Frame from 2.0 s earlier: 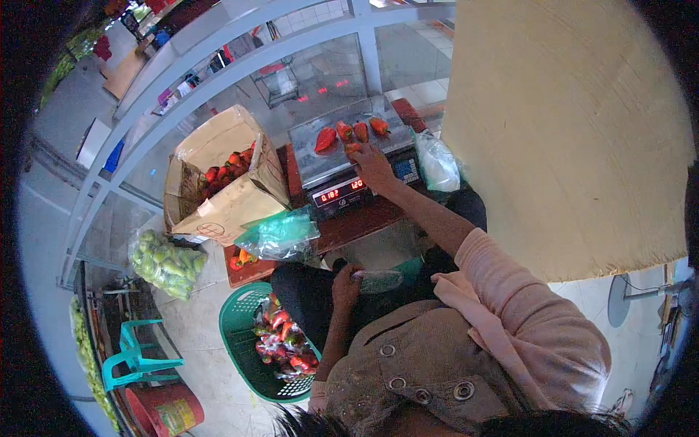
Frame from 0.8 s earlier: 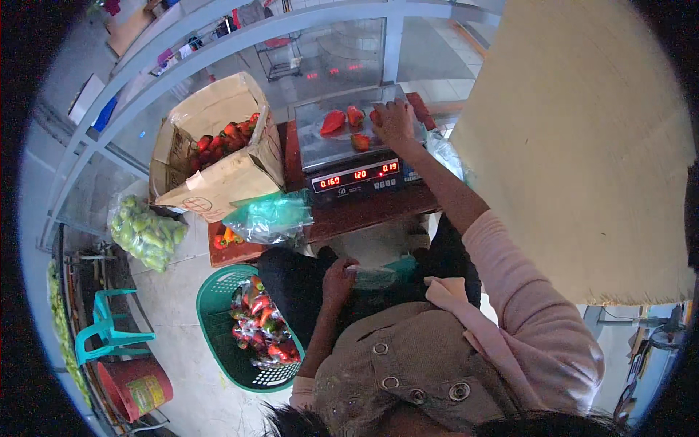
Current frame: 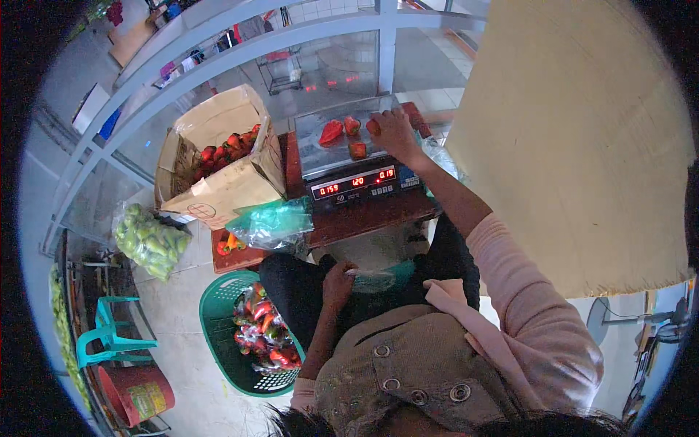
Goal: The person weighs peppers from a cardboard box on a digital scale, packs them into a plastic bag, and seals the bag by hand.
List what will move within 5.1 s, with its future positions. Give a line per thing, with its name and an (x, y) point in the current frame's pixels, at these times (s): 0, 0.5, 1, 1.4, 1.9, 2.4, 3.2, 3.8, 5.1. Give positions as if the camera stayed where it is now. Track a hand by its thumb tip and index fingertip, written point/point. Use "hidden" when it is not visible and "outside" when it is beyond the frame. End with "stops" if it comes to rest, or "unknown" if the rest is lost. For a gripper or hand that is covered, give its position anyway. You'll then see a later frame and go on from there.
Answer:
clear plastic bag: (372, 281) (374, 282) (376, 282) (382, 277) (390, 273) (398, 272) (392, 271) (384, 272) (402, 274)
red-green pepper: (357, 151) (357, 151) (357, 151) (355, 151) (255, 130) hidden hidden hidden hidden
long orange-red pepper: hidden hidden hidden hidden hidden hidden (318, 90) (348, 141) hidden
left hand: (352, 273)/(353, 264) (355, 273)/(356, 266) (356, 273)/(356, 266) (362, 271)/(363, 266) (373, 271)/(373, 265) (383, 275)/(384, 267) (373, 269)/(372, 261) (363, 268)/(361, 261) (386, 276)/(386, 268)
right hand: (374, 135)/(375, 116) (371, 145)/(371, 126) (374, 146)/(370, 130) (359, 155)/(354, 139) (259, 135)/(251, 122) (231, 147)/(231, 146) (318, 83)/(318, 84) (342, 141)/(351, 136) (228, 158)/(223, 155)

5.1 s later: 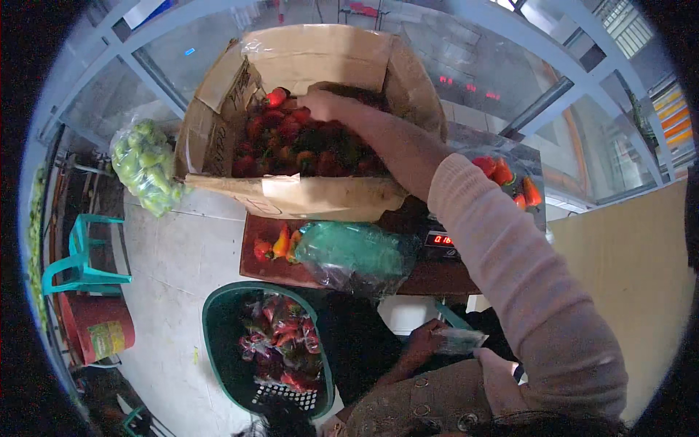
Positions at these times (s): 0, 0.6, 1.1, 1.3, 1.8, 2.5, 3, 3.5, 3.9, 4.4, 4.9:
clear plastic bag: (459, 341) (443, 328) (434, 319) (431, 318) (428, 319) (426, 321) (436, 317) (442, 310) (445, 296) (391, 329) (402, 321)
broad pointed red pepper: (484, 166) (484, 166) (484, 166) (484, 166) (484, 166) (484, 166) (484, 166) (484, 166) (484, 166) (472, 175) (454, 154)
stubby red pepper: (520, 201) (514, 199) (510, 198) (508, 197) (527, 243) (512, 285) (506, 229) hidden hidden hidden hidden
plump red pepper: (303, 113) (498, 177) (492, 198) stops
left hand: (442, 336)/(444, 327) (423, 321)/(423, 312) (416, 313)/(414, 301) (417, 311)/(415, 300) (413, 314)/(412, 303) (408, 313)/(411, 303) (419, 313)/(420, 298) (430, 306)/(428, 293) (419, 296)/(427, 288) (363, 325)/(365, 317) (372, 320)/(373, 311)
right hand: (300, 117)/(292, 109) (494, 183)/(497, 159) (494, 197)/(500, 179) (500, 191)/(507, 176) (512, 236)/(522, 223) (503, 282)/(510, 270) (492, 213)/(485, 179) (461, 298)/(455, 275) (468, 288)/(471, 277) (479, 178)/(479, 159) (461, 152)/(460, 136)

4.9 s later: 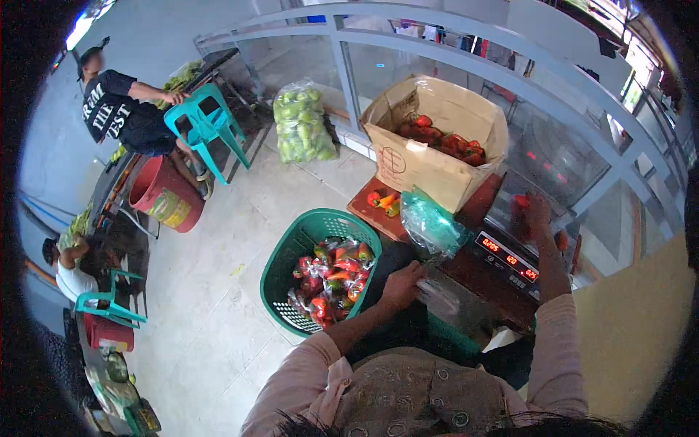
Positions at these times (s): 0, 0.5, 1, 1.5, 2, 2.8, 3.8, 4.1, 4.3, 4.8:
clear plastic bag: (437, 296) (438, 295) (437, 295) (438, 294) (435, 291) (494, 282) (484, 290) (472, 307) (464, 304) (446, 298)
broad pointed red pepper: (521, 202) (583, 234) (564, 236) (559, 248) (551, 267) (487, 301) hidden hidden hidden hidden
orange-red pepper: (561, 240) (561, 240) (561, 240) (556, 262) (549, 286) hidden hidden hidden hidden hidden
left hand: (417, 284)/(423, 274) (420, 281)/(425, 273) (418, 280)/(423, 274) (419, 281)/(423, 273) (417, 279)/(418, 270) (479, 296)/(486, 288) (465, 302)/(474, 289) (469, 309)/(471, 300) (465, 302)/(467, 297) (449, 281)/(451, 284)
right hand: (526, 204)/(529, 193) (572, 231)/(581, 233) (561, 238)/(569, 230) (561, 231)/(564, 232) (551, 275)/(553, 251) (473, 308)/(483, 287) (475, 288)/(485, 275) (456, 302)/(457, 294) (450, 306)/(451, 297) (497, 268)/(504, 256)

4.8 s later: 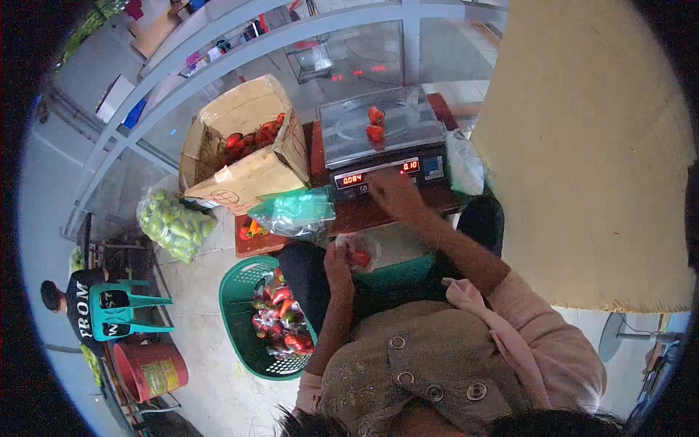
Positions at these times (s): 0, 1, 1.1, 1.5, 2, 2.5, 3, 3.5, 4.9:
clear plastic bag: (358, 252) (365, 246) (366, 248) (341, 255) (341, 219) (327, 215) (347, 237) (376, 216) (367, 228)
small red pepper: (376, 115) (397, 242) (385, 253) hidden hidden hidden hidden hidden hidden
plump red pepper: (376, 133) (375, 243) (373, 252) hidden hidden hidden hidden hidden hidden
left hand: (346, 240)/(351, 239) (352, 228)/(355, 232) (359, 234)/(356, 236) (322, 244)/(325, 243) (304, 202)/(306, 197) (307, 184)/(309, 178) (346, 228)/(318, 190) (384, 208)/(392, 211) (359, 208)/(367, 219)
right hand: (373, 192)/(369, 178) (384, 241)/(370, 236) (374, 258)/(360, 245) (349, 271)/(338, 253) (347, 192)/(349, 183) (333, 205)/(328, 172) (350, 219)/(340, 206) (405, 205)/(382, 149) (360, 135)/(348, 131)

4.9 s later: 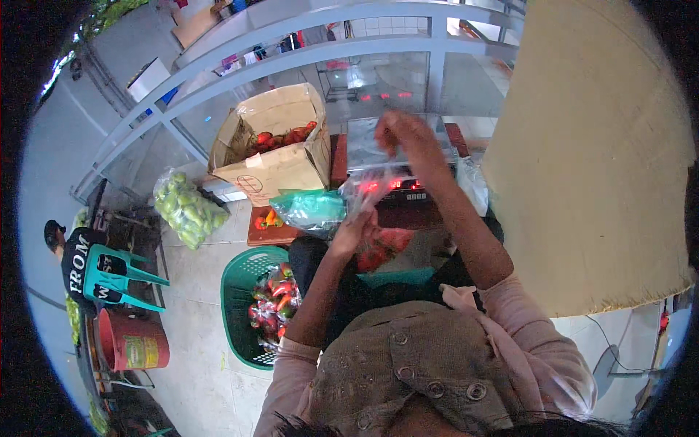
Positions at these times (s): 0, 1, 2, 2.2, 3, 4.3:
clear plastic bag: (376, 227) (362, 244) (362, 233) (364, 216) (393, 220) (380, 212)
left hand: (371, 208)/(377, 220) (372, 214)/(378, 214) (363, 210)/(372, 207) (360, 214)/(360, 203) (385, 213)/(383, 204) (380, 208)/(379, 198)
right hand: (382, 137)/(372, 135) (366, 216)/(352, 195) (371, 208)/(365, 197) (380, 202)/(380, 194) (412, 196)/(419, 191) (415, 210)/(417, 206)

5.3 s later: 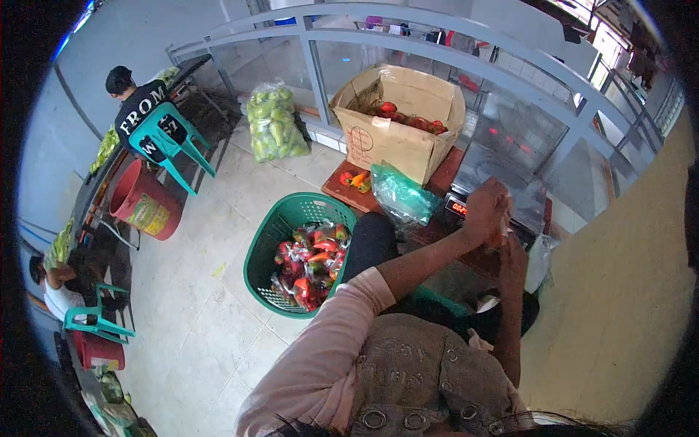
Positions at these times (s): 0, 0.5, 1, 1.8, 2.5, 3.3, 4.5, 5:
clear plastic bag: (500, 232) (538, 285) (538, 255) (558, 305) (512, 269) (549, 294) (524, 272) (537, 308)
left hand: (506, 198)/(503, 193) (565, 258)/(565, 247) (539, 228)/(535, 220) (567, 272)/(566, 262) (526, 242)/(521, 236) (558, 263)/(558, 251) (528, 254)/(525, 247) (551, 290)/(554, 281)
right hand: (506, 237)/(504, 232) (566, 253)/(563, 236) (518, 251)/(512, 243) (564, 260)/(562, 244) (527, 250)/(529, 244) (556, 269)/(548, 254) (545, 253)/(545, 248) (562, 272)/(558, 262)

